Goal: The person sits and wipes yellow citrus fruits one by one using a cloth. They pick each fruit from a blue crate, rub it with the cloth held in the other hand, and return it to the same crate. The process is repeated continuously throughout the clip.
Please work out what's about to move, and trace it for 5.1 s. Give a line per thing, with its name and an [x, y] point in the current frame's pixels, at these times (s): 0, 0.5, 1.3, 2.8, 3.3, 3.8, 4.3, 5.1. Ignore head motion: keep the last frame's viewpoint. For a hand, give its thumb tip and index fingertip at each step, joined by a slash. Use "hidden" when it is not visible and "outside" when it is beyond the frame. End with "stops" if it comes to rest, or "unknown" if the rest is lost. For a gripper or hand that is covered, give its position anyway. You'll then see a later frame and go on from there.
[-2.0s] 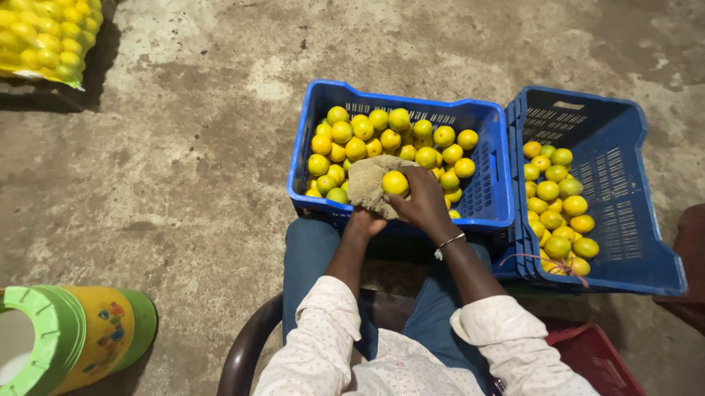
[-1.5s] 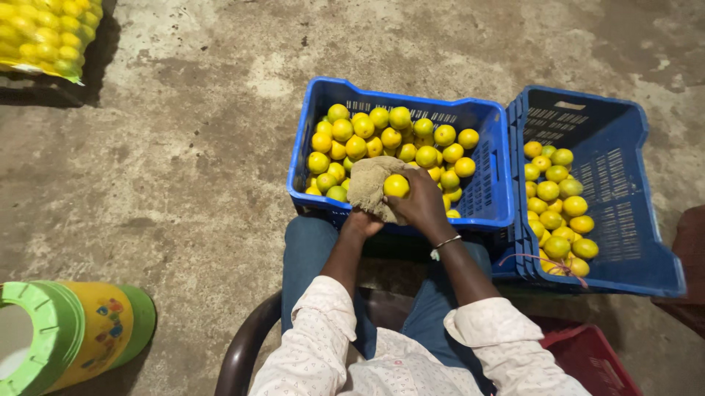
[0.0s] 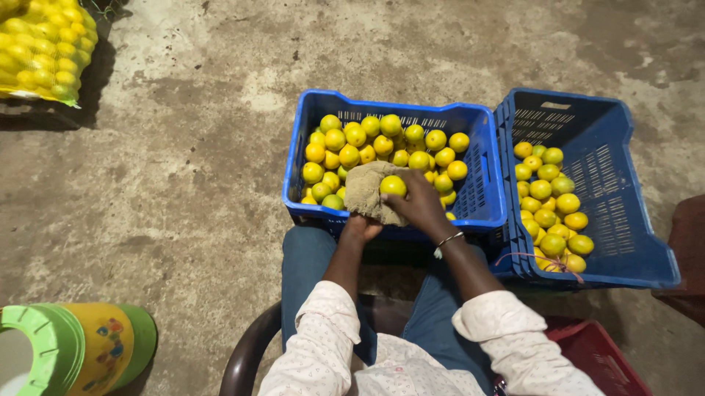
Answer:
beige cloth: [368, 190] [367, 189] [368, 188] [370, 191] [370, 190] [369, 191] [371, 193] [390, 196]
yellow-green citrus fruit: [392, 187] [391, 188] [394, 183] [402, 181] [399, 184] [398, 181] [402, 184] [589, 204]
right hand: [382, 199]/[392, 175] [383, 200]/[393, 174] [383, 197]/[398, 171] [386, 195]/[399, 171] [387, 192]/[397, 175] [388, 198]/[401, 170] [393, 199]/[401, 171] [432, 178]/[435, 177]

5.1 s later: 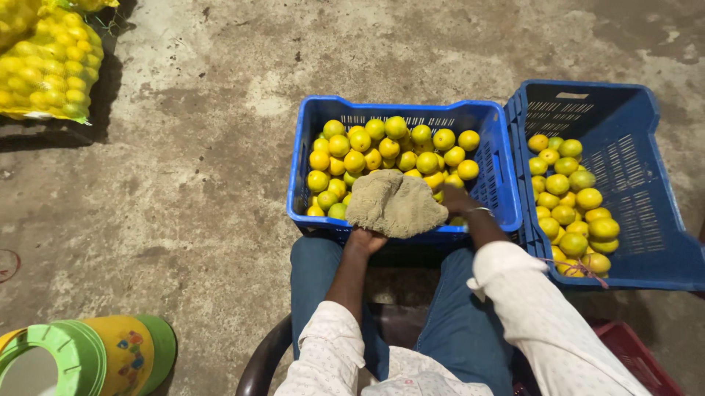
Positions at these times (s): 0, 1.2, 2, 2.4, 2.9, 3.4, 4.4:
beige cloth: [393, 204] [394, 206] [389, 205] [376, 204] stops
yellow citrus fruit: hidden hidden [416, 179] [402, 196] stops
right hand: [437, 182]/[440, 180] [418, 192]/[434, 185] [421, 184]/[432, 162] [398, 213]/[404, 180] [393, 215]/[401, 180] [394, 216]/[398, 186] [398, 217]/[395, 188]

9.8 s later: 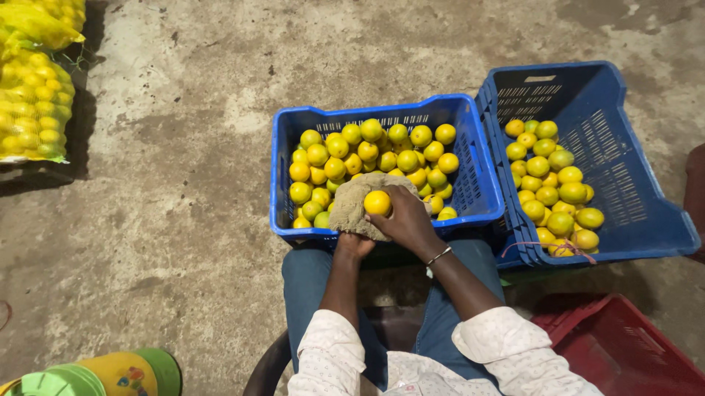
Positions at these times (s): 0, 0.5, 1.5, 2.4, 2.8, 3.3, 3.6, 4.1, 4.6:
beige cloth: [357, 205] [358, 205] [358, 204] [355, 210] [356, 210] [357, 209] [358, 207] [369, 210] [388, 213]
yellow citrus fruit: [377, 204] [379, 197] [376, 196] [375, 198] [380, 206] [381, 203] [380, 208] [416, 198] hidden
right hand: [368, 216]/[382, 188] [368, 210]/[383, 187] [369, 213]/[376, 181] [370, 213]/[382, 189] [370, 220]/[385, 196] [368, 217]/[382, 188] [369, 218]/[383, 198] [409, 206]/[413, 193] [433, 172]/[445, 155]

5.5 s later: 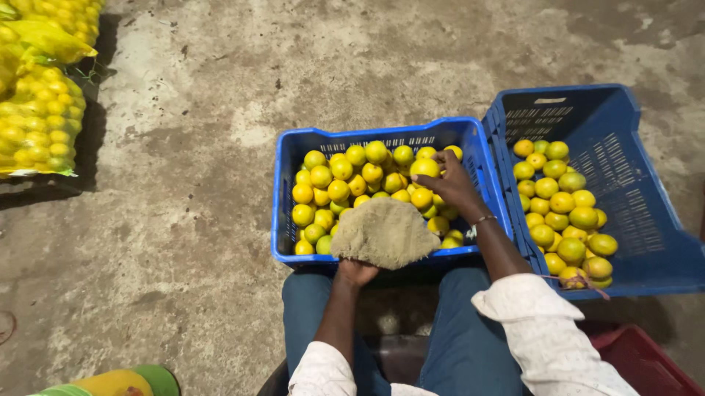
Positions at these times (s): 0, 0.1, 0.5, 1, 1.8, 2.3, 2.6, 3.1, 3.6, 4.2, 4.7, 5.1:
beige cloth: [384, 232] [384, 234] [359, 231] stops
yellow-green citrus fruit: [425, 171] [420, 176] [380, 238] [367, 246] [364, 247] [364, 244] [368, 239] [366, 246] [366, 249] [364, 246] [370, 246] [370, 247]
right hand: [417, 184]/[433, 163] [414, 186]/[427, 163] [379, 248]/[376, 217] [371, 247]/[380, 214] [368, 243]/[376, 213] [371, 246]/[374, 214] [372, 243]/[379, 210] [369, 247]/[377, 215] [365, 249]/[373, 218] [369, 248]/[376, 211] [367, 246]/[377, 216] [370, 246]/[382, 217]

